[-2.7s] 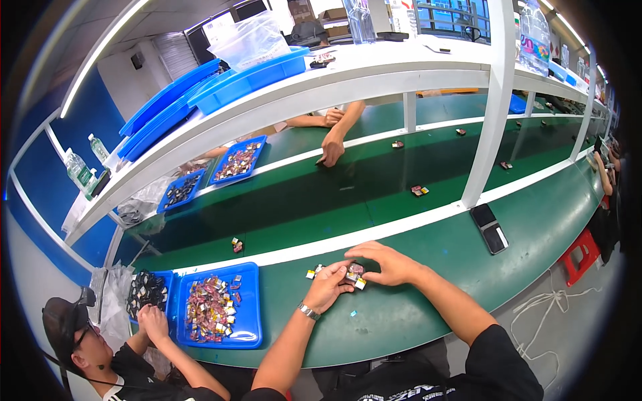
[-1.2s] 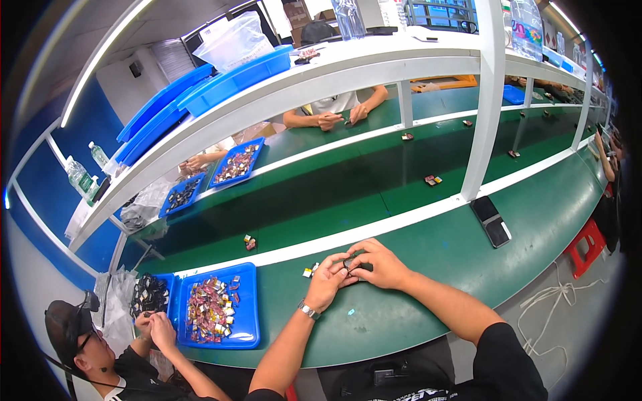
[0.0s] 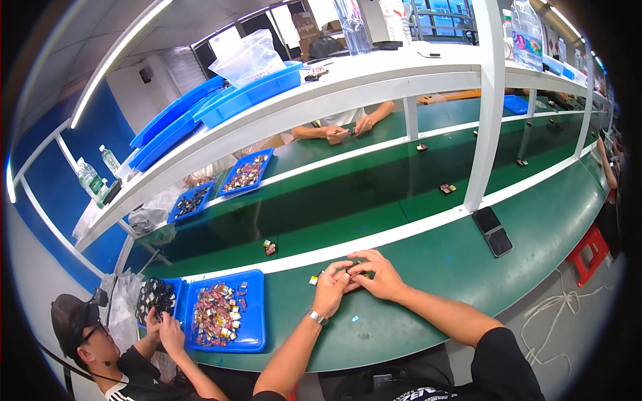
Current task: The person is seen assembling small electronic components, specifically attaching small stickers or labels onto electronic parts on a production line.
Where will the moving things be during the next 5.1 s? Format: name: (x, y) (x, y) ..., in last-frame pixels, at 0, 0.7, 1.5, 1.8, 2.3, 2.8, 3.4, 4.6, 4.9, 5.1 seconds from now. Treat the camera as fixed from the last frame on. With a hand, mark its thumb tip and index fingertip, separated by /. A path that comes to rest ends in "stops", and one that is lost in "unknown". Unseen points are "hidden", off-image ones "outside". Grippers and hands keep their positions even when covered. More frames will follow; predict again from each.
small black electronic module with ribbon cables: (354, 273) (352, 274) (354, 272) (377, 216) (423, 199) stops
small black electronic module with ribbon cables: (315, 280) (315, 280) (315, 280) (315, 280) (329, 282) (356, 280) (349, 276) (353, 272) stops
left hand: (348, 273)/(350, 264) (347, 273)/(350, 261) (344, 272)/(346, 261) (317, 263)/(316, 257) (332, 274)/(328, 272) (345, 272)/(352, 263) stops
right hand: (354, 277)/(350, 271) (357, 273)/(357, 269) (352, 279)/(352, 269) (377, 217)/(376, 205) (351, 277)/(352, 264) (357, 272)/(352, 265) (355, 277)/(354, 271) stops

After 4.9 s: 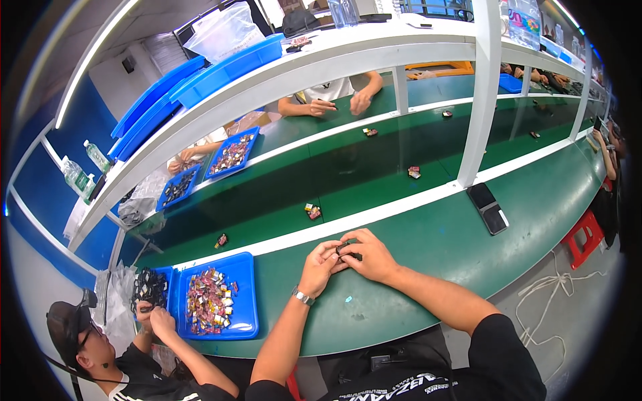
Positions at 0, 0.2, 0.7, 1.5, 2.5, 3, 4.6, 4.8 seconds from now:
small black electronic module with ribbon cables: (344, 251) (345, 250) (344, 251) (339, 251) (333, 232) (311, 210) (337, 205) (337, 205)
small black electronic module with ribbon cables: (313, 212) (313, 212) (313, 212) (313, 212) (313, 212) (313, 212) (339, 260) (338, 257)
left hand: (337, 254)/(340, 243) (337, 252)/(340, 243) (336, 253)/(338, 244) (335, 252)/(337, 242) (320, 242)/(315, 233) (326, 245)/(327, 241) (340, 253)/(343, 242) (340, 258)/(341, 241)
right hand: (346, 257)/(344, 253) (345, 258)/(342, 253) (343, 261)/(337, 253) (345, 256)/(343, 248) (333, 223)/(335, 215) (314, 206)/(318, 203) (352, 258)/(349, 255) (347, 255)/(346, 253)

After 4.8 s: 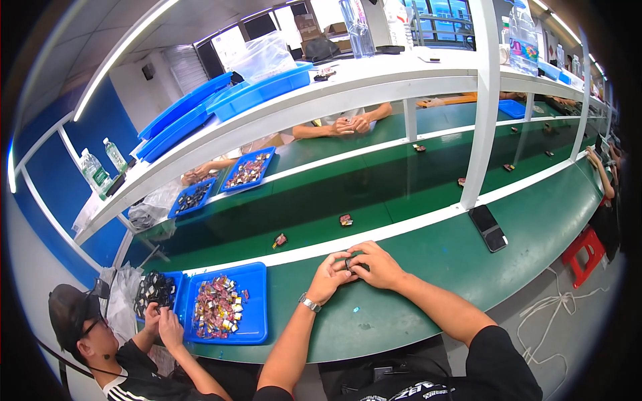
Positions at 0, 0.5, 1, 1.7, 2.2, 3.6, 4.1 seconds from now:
small black electronic module with ribbon cables: (350, 265) (353, 265) (354, 259) (352, 250) (350, 251) (347, 215) (383, 204)
small black electronic module with ribbon cables: (280, 241) (280, 241) (280, 241) (280, 241) (280, 241) (280, 241) (321, 224)
left hand: (348, 271)/(350, 256) (346, 268)/(348, 256) (345, 267)/(348, 258) (345, 268)/(347, 259) (345, 265)/(346, 257) (329, 259)/(331, 253) (327, 258)/(330, 255)
right hand: (355, 268)/(354, 267) (355, 269)/(354, 266) (353, 271)/(348, 267) (353, 271)/(348, 266) (356, 266)/(353, 261) (346, 229)/(348, 217) (327, 238)/(335, 224)

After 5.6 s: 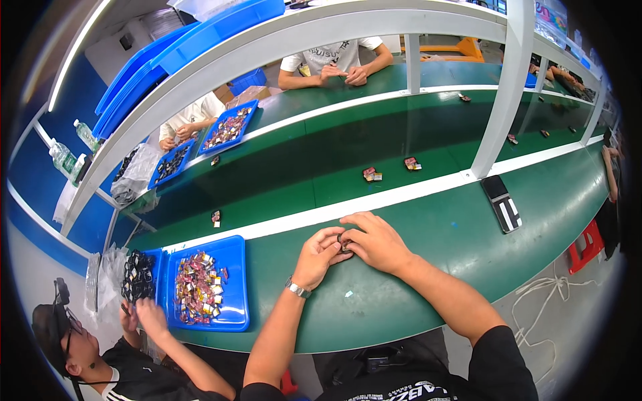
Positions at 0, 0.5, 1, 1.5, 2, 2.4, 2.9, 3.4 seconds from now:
small black electronic module with ribbon cables: (344, 243) (344, 239) (349, 241) (359, 239) (358, 239) (365, 236) (374, 236) (376, 234)

